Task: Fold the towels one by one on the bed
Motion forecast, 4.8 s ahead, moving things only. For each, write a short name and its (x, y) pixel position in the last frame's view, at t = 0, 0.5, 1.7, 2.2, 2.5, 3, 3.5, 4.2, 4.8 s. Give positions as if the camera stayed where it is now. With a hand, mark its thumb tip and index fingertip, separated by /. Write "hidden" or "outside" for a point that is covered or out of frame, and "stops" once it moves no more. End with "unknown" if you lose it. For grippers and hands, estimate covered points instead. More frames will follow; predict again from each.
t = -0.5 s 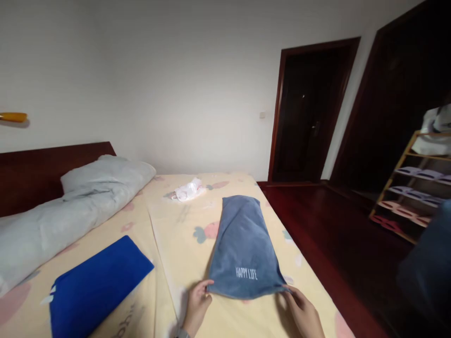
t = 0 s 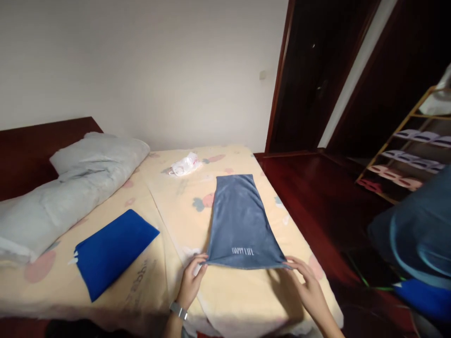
left hand: (205, 265)/(207, 265) (211, 246)/(212, 247) (208, 249)/(207, 257) (208, 253)/(208, 257) (207, 257)/(208, 258) (206, 268)/(215, 259) (206, 262)/(211, 253) (208, 244)/(208, 250) (210, 246)/(209, 249)
right hand: (287, 270)/(283, 268) (276, 248)/(275, 249) (276, 256)/(285, 266) (282, 261)/(282, 261) (285, 268)/(280, 266) (286, 263)/(280, 263) (280, 262)/(276, 259) (273, 255)/(275, 250) (277, 247)/(280, 251)

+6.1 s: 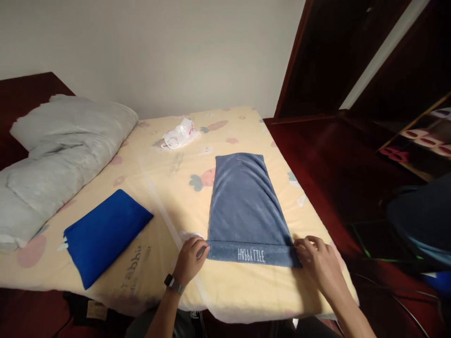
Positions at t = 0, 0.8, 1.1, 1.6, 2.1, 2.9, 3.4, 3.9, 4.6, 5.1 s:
grey-blue towel with white lettering: (247, 209) (245, 200) (244, 199) (244, 201) (240, 207) (245, 220) (245, 206) (246, 212) stops
left hand: (206, 248)/(209, 249) (210, 234)/(211, 236) (212, 231)/(212, 231) (215, 230)/(212, 223) (205, 230)/(211, 235) (201, 269)/(214, 249) (209, 238)/(210, 230) (209, 239)/(207, 238) (212, 234)/(210, 239) (209, 236)/(210, 242)
right hand: (300, 250)/(294, 244) (292, 238)/(289, 239) (287, 231)/(289, 229) (283, 228)/(285, 230) (284, 231)/(284, 227) (293, 274)/(282, 255) (290, 240)/(288, 241) (294, 242)/(294, 242) (289, 241)/(291, 233) (287, 242)/(291, 246)

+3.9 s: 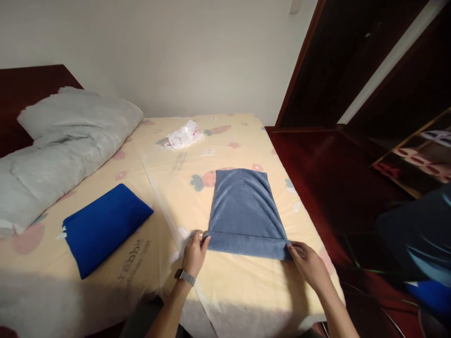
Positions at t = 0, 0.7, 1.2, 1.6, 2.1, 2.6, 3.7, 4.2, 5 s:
grey-blue towel with white lettering: (245, 213) (245, 213) (246, 215) (246, 216) (247, 216) (247, 214) (246, 218) (248, 220) (245, 224)
right hand: (289, 245)/(289, 245) (284, 243)/(286, 237) (282, 244)/(286, 249) (283, 245)/(288, 249) (287, 245)/(287, 250) (294, 250)/(287, 245) (292, 247)/(291, 249) (289, 242)/(290, 243) (290, 246)/(286, 247)

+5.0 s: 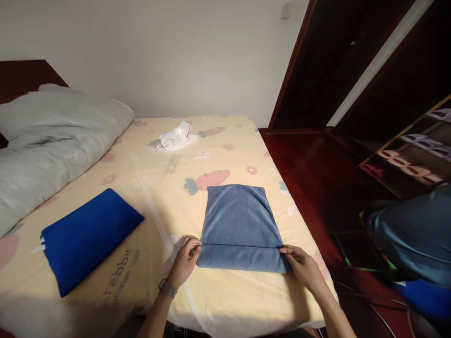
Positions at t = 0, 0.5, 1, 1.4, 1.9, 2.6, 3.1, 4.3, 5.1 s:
grey-blue towel with white lettering: (240, 228) (242, 222) (240, 221) (239, 220) (244, 233) (242, 223) (243, 234) (241, 246) (241, 244)
left hand: (199, 247)/(203, 246) (202, 251)/(207, 243) (203, 238)/(202, 248) (203, 235)/(202, 244) (208, 246)/(207, 246) (205, 236)/(206, 237) (204, 239)/(202, 247) (202, 241)/(201, 249) (200, 248)/(204, 233)
right hand: (285, 251)/(281, 251) (286, 255)/(283, 247) (284, 243)/(284, 244) (280, 238)/(282, 242) (288, 248)/(288, 246) (285, 242)/(283, 240) (283, 245)/(286, 237) (285, 245)/(284, 246) (278, 258)/(276, 237)

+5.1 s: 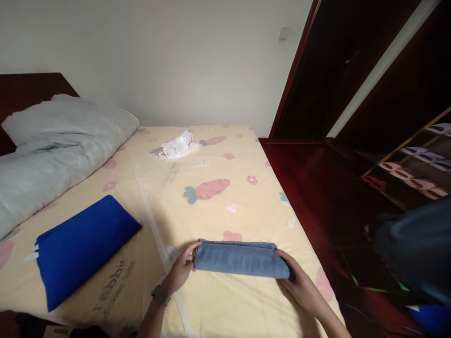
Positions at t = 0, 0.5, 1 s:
grey-blue towel with white lettering: (240, 259) (245, 264) (294, 280)
left hand: (197, 262)/(202, 245) (205, 249)/(200, 257) (229, 253)/(225, 247)
right hand: (279, 276)/(276, 252) (288, 263)/(284, 270) (380, 313)/(369, 302)

